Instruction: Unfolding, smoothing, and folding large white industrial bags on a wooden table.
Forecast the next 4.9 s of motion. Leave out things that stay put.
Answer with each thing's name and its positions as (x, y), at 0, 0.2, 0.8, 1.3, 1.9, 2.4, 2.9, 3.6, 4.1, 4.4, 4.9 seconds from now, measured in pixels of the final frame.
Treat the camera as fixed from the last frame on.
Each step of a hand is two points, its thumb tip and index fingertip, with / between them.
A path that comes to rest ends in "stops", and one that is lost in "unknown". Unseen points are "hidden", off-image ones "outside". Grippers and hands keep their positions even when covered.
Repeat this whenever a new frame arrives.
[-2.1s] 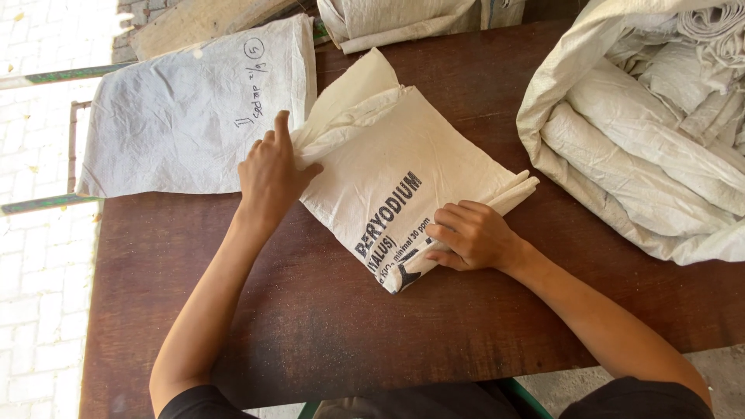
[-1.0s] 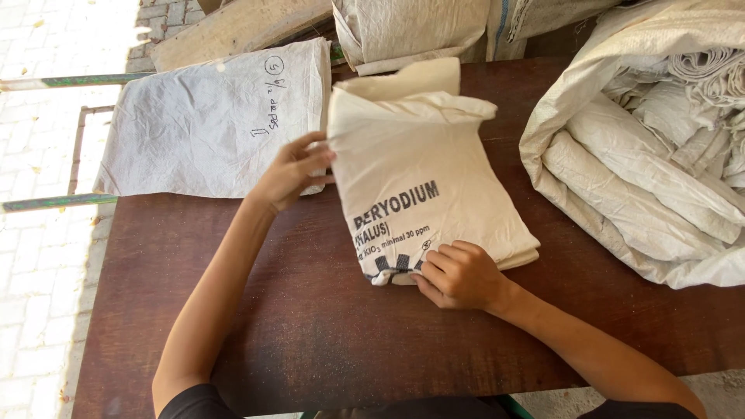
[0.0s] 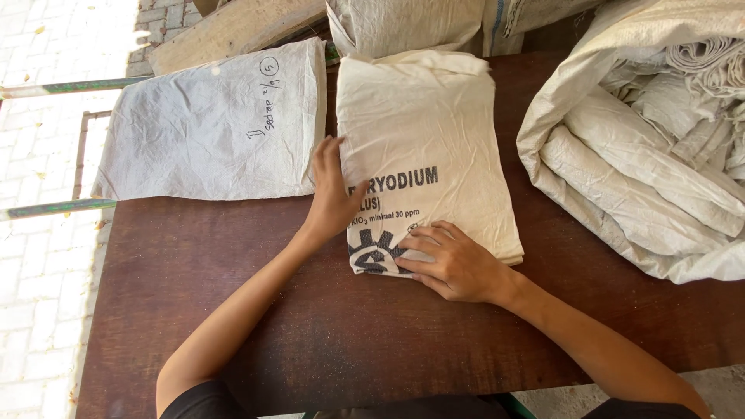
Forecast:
white woven sack with BERYODIUM print: (425, 163) (425, 149) (417, 152) (422, 146) (397, 139) (386, 146) (381, 146) (373, 141) (372, 132) (281, 120) (220, 111)
left hand: (366, 179)/(340, 134) (405, 255)/(402, 207) (382, 257)/(398, 210) (382, 226)/(395, 217) (309, 134)/(331, 138) (290, 123)/(244, 91) (387, 201)/(381, 160) (370, 221)/(352, 174) (312, 168)/(341, 133) (140, 75)/(154, 47) (262, 163)/(236, 131)
right hand: (416, 279)/(400, 262) (412, 270)/(404, 246) (439, 248)/(435, 228) (447, 234)/(455, 222) (427, 246)/(423, 208) (401, 304)/(385, 250) (400, 258)/(387, 218) (394, 113)/(407, 72) (425, 86)/(430, 56) (345, 58)/(354, 17) (282, 104)/(289, 69)

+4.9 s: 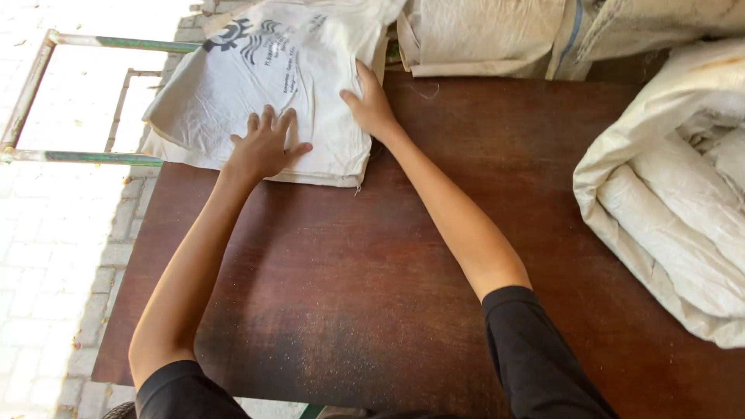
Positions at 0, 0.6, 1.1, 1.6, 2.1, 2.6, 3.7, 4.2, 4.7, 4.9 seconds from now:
white woven sack with BERYODIUM print: (279, 87) (282, 94) (288, 92) (309, 98) stops
plain white woven sack: (693, 204) (693, 204) (693, 204) (693, 204) (693, 204) (684, 197) (662, 182) (584, 178) (590, 183) (522, 190)
left hand: (313, 150)/(291, 112) (311, 191)/(299, 130) (334, 157)/(323, 121) (372, 180)/(372, 145) (555, 243)/(584, 211) (664, 220)/(687, 192) (684, 221)/(678, 142) (704, 160)/(693, 146) (607, 97)/(629, 101) (565, 90)/(571, 90)
right hand: (342, 91)/(356, 57) (341, 123)/(370, 75) (334, 163)/(335, 131) (372, 205)/(371, 156) (555, 225)/(571, 198) (694, 222)/(738, 194) outside (641, 227)/(680, 244) (626, 269)/(659, 250) (627, 235)/(611, 210)

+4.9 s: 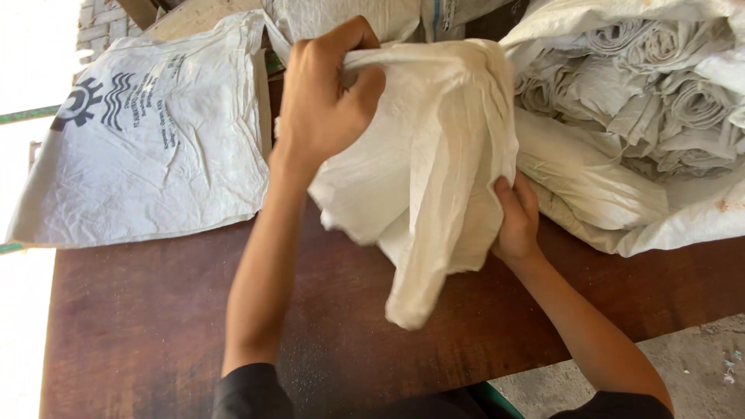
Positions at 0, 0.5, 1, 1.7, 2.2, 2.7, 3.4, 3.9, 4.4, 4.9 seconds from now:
plain white woven sack: (425, 163) (421, 234) (410, 233) (421, 247) (379, 206) (380, 203) (377, 204) (376, 205) (361, 206) (174, 141)
left hand: (357, 71)/(364, 69) (397, 221)/(385, 159) (428, 283)/(445, 219) (312, 298)/(319, 282) (240, 173)/(243, 163) (295, 197)/(278, 159) (362, 268)/(338, 216) (306, 257)/(335, 214) (266, 251)/(290, 225) (101, 162)/(64, 124)
right hand: (502, 179)/(487, 160) (472, 178)/(461, 167) (460, 193)/(459, 157) (465, 173)/(456, 168) (482, 160)/(463, 176) (463, 194)/(473, 152) (432, 227)/(425, 183) (434, 221)/(429, 192) (451, 196)/(434, 187) (254, 119)/(234, 107)

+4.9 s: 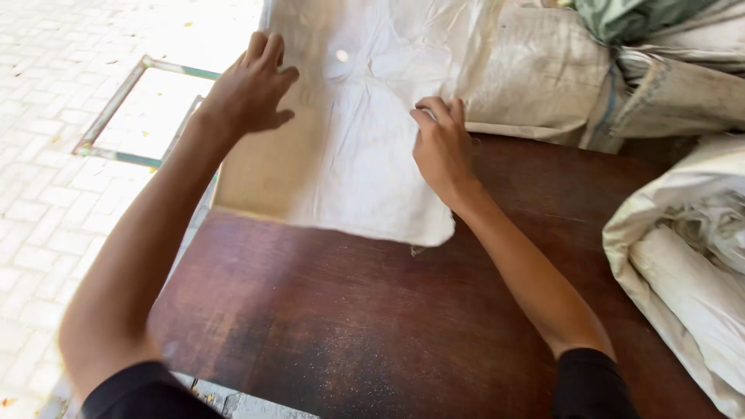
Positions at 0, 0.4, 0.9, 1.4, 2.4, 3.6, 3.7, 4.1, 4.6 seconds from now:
plain white woven sack: (355, 122) (338, 133) (338, 117) (350, 116) stops
white woven sack with gear logo: (693, 308) (693, 308) (693, 308) (693, 308) (689, 291) (553, 247) (550, 247) (523, 257) (506, 274)
left hand: (291, 116)/(287, 80) (309, 133)/(301, 127) (328, 124)/(316, 102) (344, 131)/(340, 119) (639, 270)/(693, 243) (626, 222)/(581, 175) (606, 206)/(569, 167) (551, 283)/(586, 251) (495, 294)/(514, 277)
right hand: (421, 130)/(411, 115) (381, 150)/(382, 143) (366, 164)/(374, 140) (379, 205)/(378, 173) (661, 288)/(722, 259) (572, 309)/(621, 256) (600, 310)/(605, 240) (558, 283)/(553, 247) (574, 283)/(566, 255)

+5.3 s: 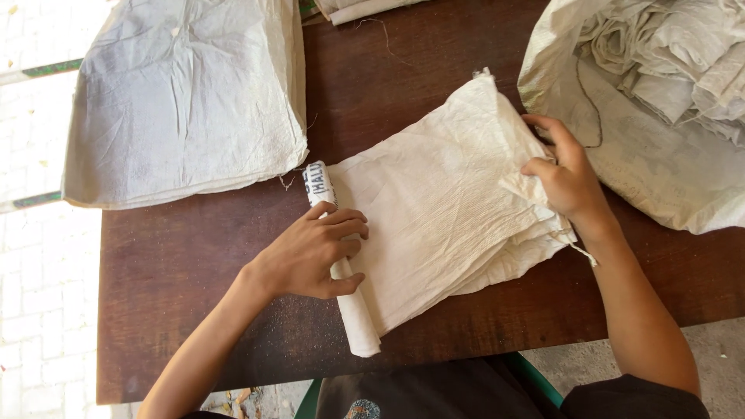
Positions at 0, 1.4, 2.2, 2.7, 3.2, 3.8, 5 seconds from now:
white woven sack with gear logo: (436, 215) (393, 178) (392, 194) (337, 144) (204, 75) (218, 77) (182, 86)
left hand: (362, 277)/(346, 260) (234, 138)/(245, 138) (277, 204)/(215, 166) (156, 143)/(26, 66) (140, 59)/(93, 8) (189, 104)/(164, 72) (372, 89)/(371, 32)
right hand: (524, 167)/(521, 120) (520, 188)/(529, 179) (453, 153)/(454, 119) (435, 91)/(435, 34) outside (239, 54)/(209, 24) (391, 122)/(383, 87)

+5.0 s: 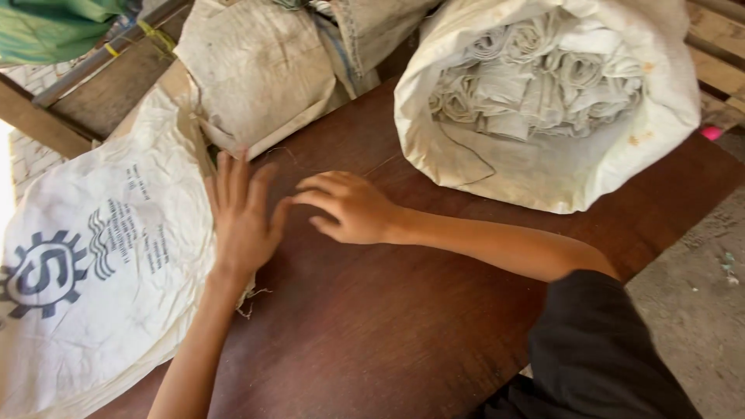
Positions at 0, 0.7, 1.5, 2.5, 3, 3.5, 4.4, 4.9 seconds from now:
rolled white sack with dark label: (503, 93) (503, 93) (510, 85) (480, 127) (441, 175) (395, 215) (395, 230) (390, 220)
left hand: (287, 202)/(270, 166) (467, 139)/(474, 122) (485, 65)/(486, 22) (475, 219)/(481, 214) (432, 228)/(406, 206) (384, 225)/(366, 196) (420, 261)/(378, 198) (366, 258)/(348, 208)
right hand: (311, 221)/(294, 198) (510, 123)/(518, 87) (489, 134)/(502, 97) (512, 117)/(475, 122) (447, 209)/(423, 182) (435, 206)/(408, 191) (418, 224)/(409, 183) (420, 214)/(414, 187)

